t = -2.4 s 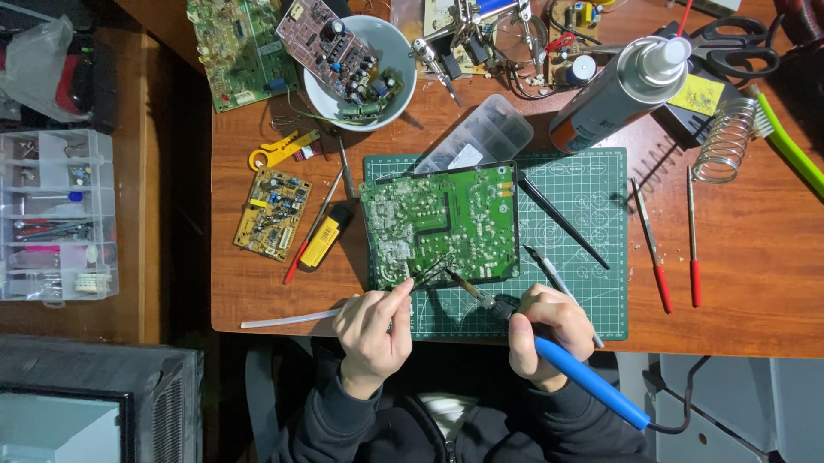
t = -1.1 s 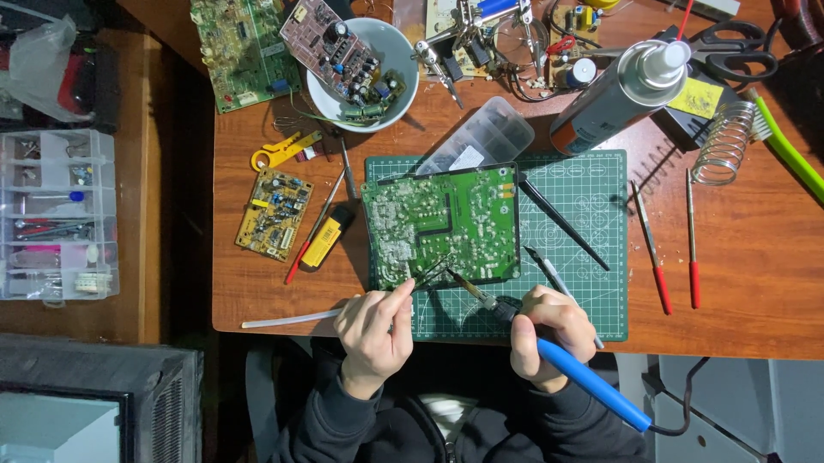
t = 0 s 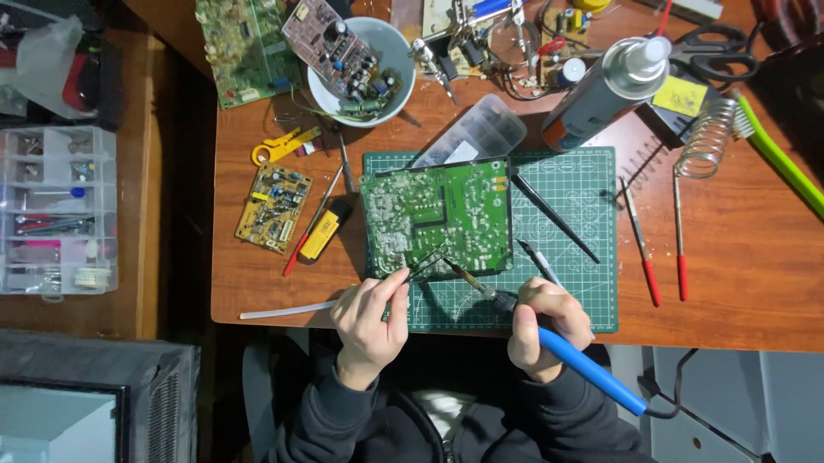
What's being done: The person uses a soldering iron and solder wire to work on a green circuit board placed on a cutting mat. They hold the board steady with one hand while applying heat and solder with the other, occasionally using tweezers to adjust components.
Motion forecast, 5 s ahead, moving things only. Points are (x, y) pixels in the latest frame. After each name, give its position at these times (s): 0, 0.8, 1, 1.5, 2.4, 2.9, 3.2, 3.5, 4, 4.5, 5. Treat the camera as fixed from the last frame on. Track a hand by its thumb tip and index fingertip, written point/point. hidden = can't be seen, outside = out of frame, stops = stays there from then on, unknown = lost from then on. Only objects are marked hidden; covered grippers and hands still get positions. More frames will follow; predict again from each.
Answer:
blue soldering iron: (547, 338) (537, 334) (533, 331) (538, 332) (545, 335) (573, 349) (587, 360) (580, 348) (562, 354) stops
black tweezers: (420, 268) (410, 272) (410, 273) (409, 274) (417, 276) (414, 282) (412, 280) (426, 293) (431, 290) stops
left hand: (405, 283)/(409, 268) (398, 293)/(397, 274) (398, 293)/(397, 274) (397, 292)/(397, 274) (401, 295)/(400, 278) (412, 295)/(404, 288) (397, 298)/(406, 279) (406, 309)/(416, 292) (423, 302)/(423, 291) stops
right hand: (523, 303)/(522, 314) (513, 301)/(519, 303) (509, 299)/(515, 301) (516, 300)/(522, 300) (519, 294)/(523, 303) (558, 314)/(557, 322) (577, 324)/(579, 332) (566, 319)/(568, 324) (543, 320)/(546, 326) (544, 320)/(547, 326) (538, 318)/(540, 322)

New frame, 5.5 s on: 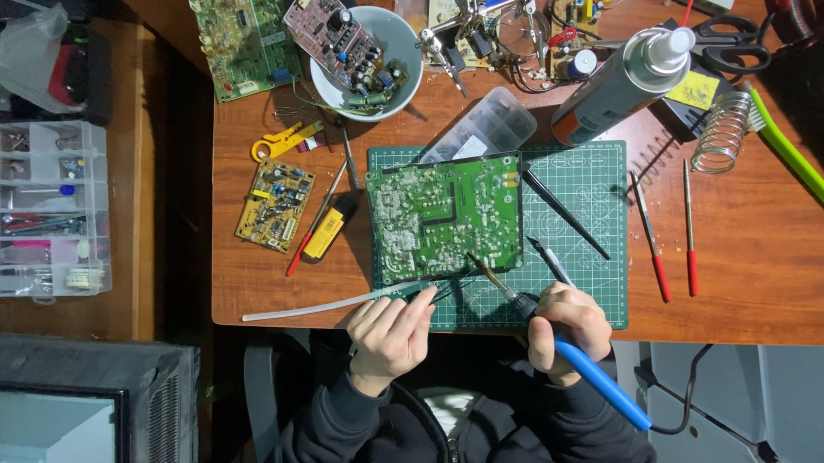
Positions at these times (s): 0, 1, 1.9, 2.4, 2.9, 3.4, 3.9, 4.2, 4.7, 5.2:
blue soldering iron: (563, 347) (582, 344) (570, 337) (569, 343) (576, 346) (572, 342) stops
black tweezers: (442, 289) (444, 294) (435, 270) stops
left hand: (430, 306)/(433, 288) (428, 304)/(435, 293) (415, 284)/(426, 271) stops
right hand: (540, 317)/(543, 318) (567, 316)/(571, 318) (552, 300)/(553, 313) (549, 306)/(549, 317) (554, 310)/(552, 319) (549, 305)/(548, 314) stops

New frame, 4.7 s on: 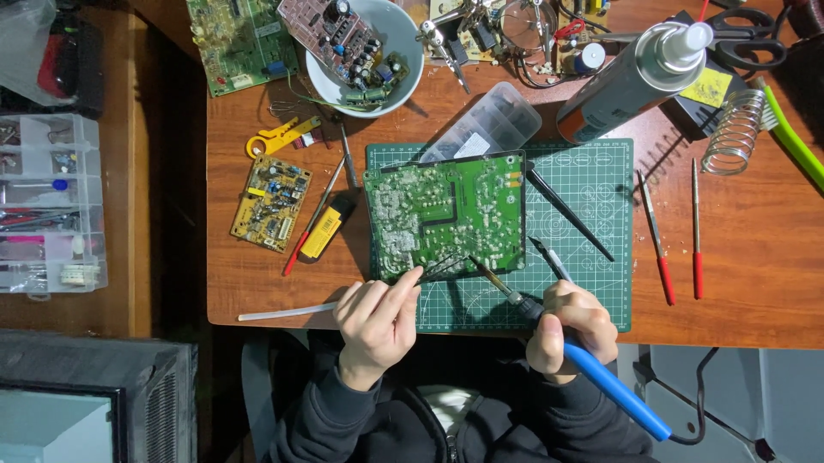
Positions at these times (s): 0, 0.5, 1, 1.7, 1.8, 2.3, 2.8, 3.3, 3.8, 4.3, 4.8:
blue soldering iron: (572, 351) (570, 347) (573, 348) (572, 346) (572, 346) (572, 345) (571, 343) (570, 342) (571, 339) (567, 334) (566, 333)
right hand: (548, 314)/(548, 323) (547, 309)/(547, 320) (547, 312)/(548, 321) (548, 309)/(550, 320) (548, 308)/(551, 319) (547, 308)/(550, 319) (545, 306)/(550, 315) (545, 305)/(550, 315) (547, 302)/(550, 312) (535, 297)/(537, 307) (532, 298)/(535, 306)

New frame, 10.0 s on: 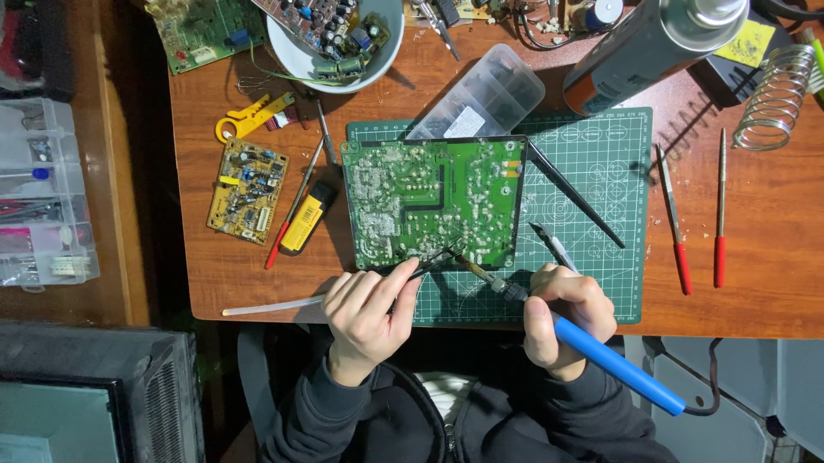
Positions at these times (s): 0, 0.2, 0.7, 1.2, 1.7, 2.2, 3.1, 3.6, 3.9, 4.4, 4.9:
blue soldering iron: (566, 332) (567, 336) (580, 345) (570, 346) (568, 354) stops
left hand: (418, 277)/(417, 262) (418, 278)/(417, 264) (411, 276)/(412, 260) (405, 279)/(406, 260) (405, 281)/(406, 261) (404, 281)/(406, 262) (401, 287)/(402, 264) stops
right hand: (531, 296)/(536, 303) (538, 302)/(540, 309) (563, 313)/(561, 317) (548, 311)/(550, 318) stops

